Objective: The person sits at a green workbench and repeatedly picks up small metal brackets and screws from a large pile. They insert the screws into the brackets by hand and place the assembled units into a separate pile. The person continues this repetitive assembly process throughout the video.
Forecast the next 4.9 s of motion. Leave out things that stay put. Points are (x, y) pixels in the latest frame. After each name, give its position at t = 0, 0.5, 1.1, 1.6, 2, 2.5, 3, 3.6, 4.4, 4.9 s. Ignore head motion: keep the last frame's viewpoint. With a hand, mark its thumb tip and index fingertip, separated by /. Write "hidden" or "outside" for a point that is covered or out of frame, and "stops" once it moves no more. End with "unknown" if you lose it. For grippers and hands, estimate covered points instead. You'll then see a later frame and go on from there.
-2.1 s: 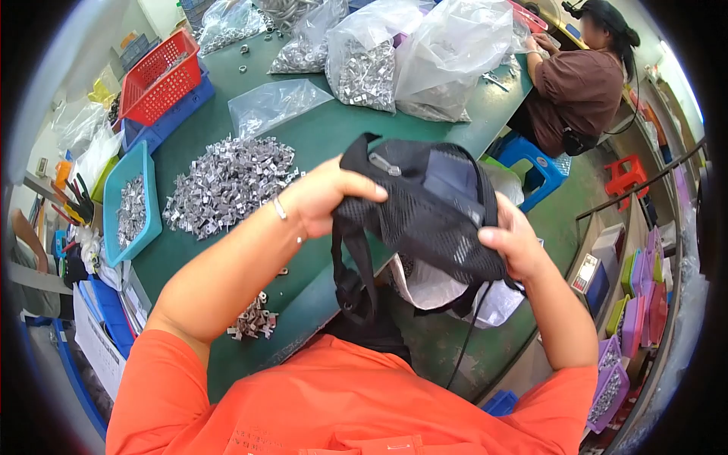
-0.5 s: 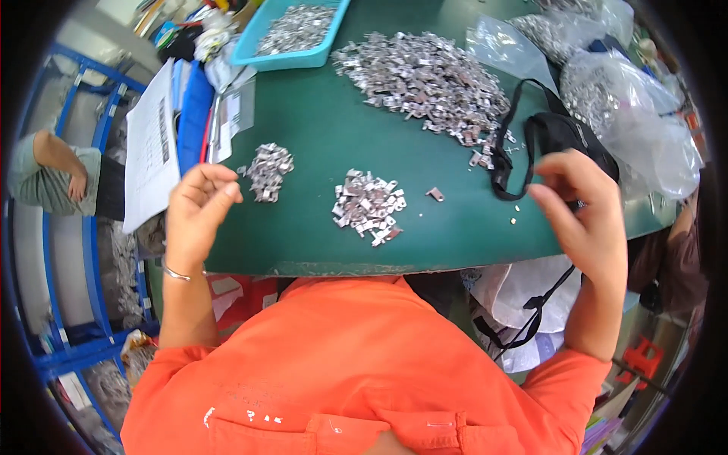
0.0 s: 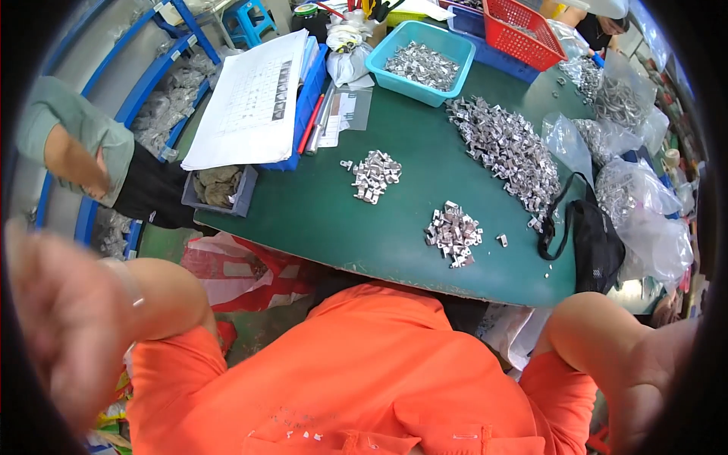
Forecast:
small metal bracket: (502, 240) (502, 240) (502, 240) (502, 240) (502, 240) (501, 239) (489, 223) (477, 217) (367, 163) hidden
left hand: (63, 356)/(51, 322) (666, 278)/(698, 237) (609, 6)/(610, 1) (657, 201)/(667, 204) unknown

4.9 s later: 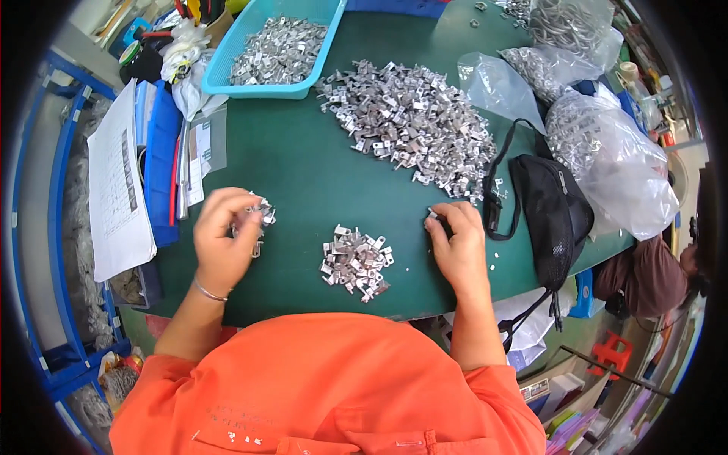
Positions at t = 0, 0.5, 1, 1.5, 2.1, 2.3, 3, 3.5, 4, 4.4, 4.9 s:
small metal bracket: (432, 214) (401, 238) (394, 246) (268, 207) hidden hidden hidden hidden hidden hidden hidden
small metal bracket: hidden hidden hidden (434, 230) (419, 233) (404, 243) (394, 261) hidden hidden hidden hidden
small metal bracket: hidden hidden hidden hidden hidden hidden (439, 239) (439, 235) (413, 258) hidden hidden
left hand: (255, 213)/(256, 202) (384, 238)/(389, 233) (377, 256)/(382, 244) (261, 216)/(258, 214) (323, 230)/(329, 211) (386, 232)/(398, 225) (393, 269)/(395, 251) (353, 250)/(357, 241) (401, 266)/(402, 247) (372, 242)/(382, 239) (376, 266)/(389, 252)
right hand: (433, 223)/(438, 209) (404, 247)/(410, 229) (396, 255)/(407, 251) (462, 228)/(462, 221) (426, 235)/(422, 228) (418, 243)/(411, 233) (402, 271)/(418, 268) (441, 239)/(445, 232) (414, 257)/(442, 255) (393, 256)/(388, 245) (438, 223)/(441, 199)

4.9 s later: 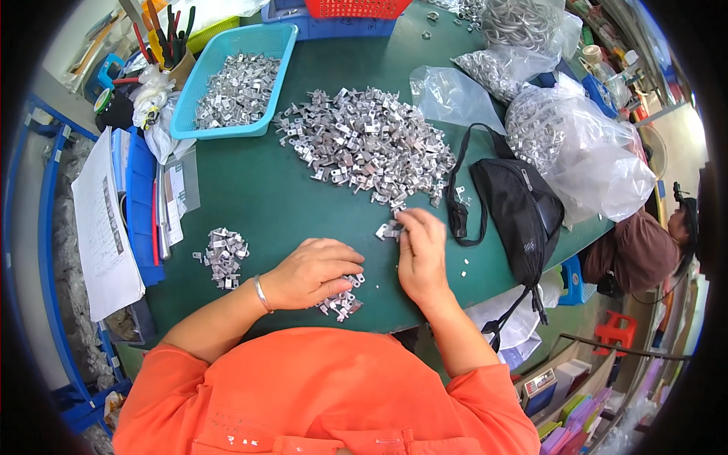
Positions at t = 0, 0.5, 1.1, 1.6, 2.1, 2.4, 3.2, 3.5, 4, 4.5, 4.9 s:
small metal bracket: hidden hidden (386, 270) (361, 285) (412, 397) hidden hidden hidden hidden hidden hidden
left hand: (348, 286)/(359, 271) (346, 293)/(355, 281) (372, 285)/(378, 262) (356, 289)/(356, 279) (390, 387)/(441, 386) (517, 392)/(548, 386) (523, 238)/(543, 219) (518, 254)/(528, 233) (518, 249)/(527, 244) (515, 255)/(521, 240) (473, 213)/(479, 212)
right hand: (404, 237)/(403, 214) (421, 240)/(420, 224) (388, 274)/(400, 269) (368, 291)/(367, 287) (354, 238)/(357, 230) (356, 233)/(362, 224) (395, 261)/(387, 235) (423, 258)/(415, 233) (425, 253)/(419, 232) (428, 257)/(426, 241) (393, 293)/(395, 281)

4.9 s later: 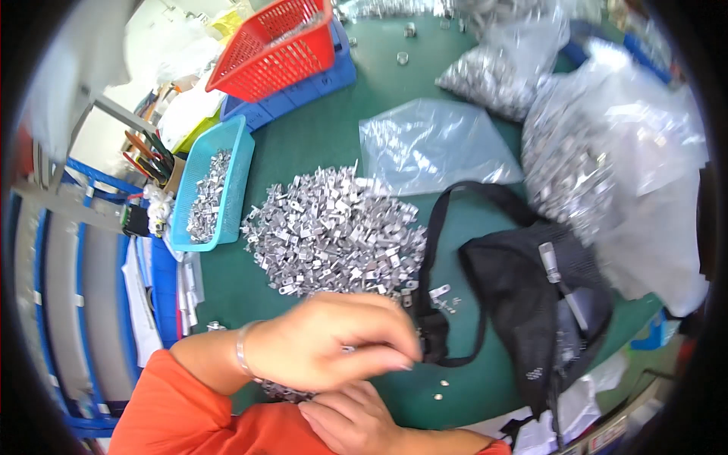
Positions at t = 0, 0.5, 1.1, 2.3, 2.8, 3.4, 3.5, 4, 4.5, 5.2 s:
small metal bracket: hidden hidden (256, 378) (257, 368) (265, 378) (268, 389) (238, 369) hidden hidden hidden
small metal bracket: hidden hidden hidden hidden hidden hidden hidden (341, 339) (294, 382) (293, 388)
left hand: (398, 359)/(412, 356) (261, 358)/(267, 350) (240, 366)/(250, 368) (258, 380)/(255, 365) (260, 387)/(265, 372) (269, 392)/(261, 389) (239, 374)/(231, 377) (227, 351)/(220, 347) (282, 383)/(288, 376) (284, 391)/(281, 389)
right hand: (313, 417)/(309, 409) (323, 381)/(318, 377) (265, 382)/(255, 373) (266, 370)/(260, 364) (272, 382)/(263, 378) (278, 397)/(264, 394) (295, 395)/(283, 392) (342, 349)/(341, 339) (303, 387)/(296, 375) (303, 393)/(297, 388)

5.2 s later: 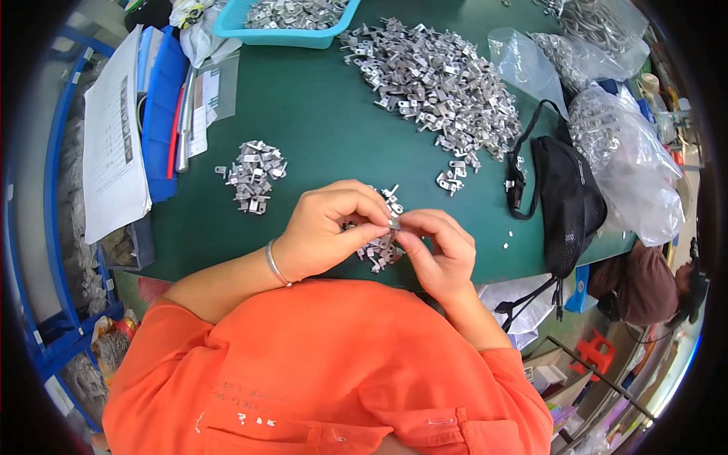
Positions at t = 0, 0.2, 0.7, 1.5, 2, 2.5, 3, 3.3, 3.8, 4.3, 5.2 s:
small metal bracket: (395, 224) (395, 222) (390, 231) (381, 206) (379, 207) (393, 215) (391, 216) (391, 214) (382, 213) (374, 212) hidden
left hand: (380, 229)/(383, 224) (381, 226)/(384, 215) (375, 227)/(380, 216) (363, 208)/(367, 198) (363, 208)/(369, 195) (376, 218)/(390, 205) (372, 219)/(383, 205) (375, 225)/(382, 213) (347, 199)/(353, 192) (355, 203)/(364, 197) (355, 224)/(364, 225)
right hand: (397, 234)/(404, 223) (400, 228)/(409, 223) (412, 230)/(415, 226) (398, 218)/(405, 207) (391, 224)/(398, 205) (405, 222)/(401, 206) (396, 219)/(396, 209) (392, 222)/(406, 199) (399, 226)/(399, 222) (380, 221)/(384, 208) (448, 194)/(453, 181)

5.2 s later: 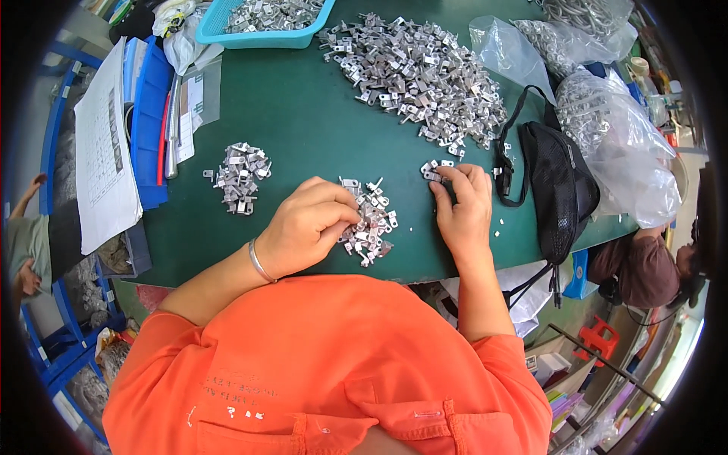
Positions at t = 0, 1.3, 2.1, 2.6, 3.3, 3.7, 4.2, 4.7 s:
small metal bracket: (435, 175) (373, 222) hidden hidden hidden hidden hidden hidden
small metal bracket: hidden (430, 174) (388, 202) hidden hidden hidden hidden hidden
small metal bracket: hidden hidden (429, 166) (429, 166) (391, 208) (373, 213) (229, 162) hidden
small metal bracket: hidden (445, 164) (445, 164) (445, 164) (445, 164) (445, 164) (430, 179) (392, 207)
left hand: (344, 219)/(353, 219) (358, 217)/(361, 211) (322, 176)/(329, 170) (352, 217)/(366, 217) (384, 225)/(384, 203) (350, 215)/(359, 215) (221, 164)/(224, 157) (377, 195)/(383, 197)
right hand: (437, 186)/(441, 172) (385, 228)/(381, 221) (394, 215)/(396, 199) (409, 201)/(407, 190) (398, 212)/(399, 199) (388, 220)/(388, 208) (439, 186)/(442, 183) (395, 215)/(413, 217)

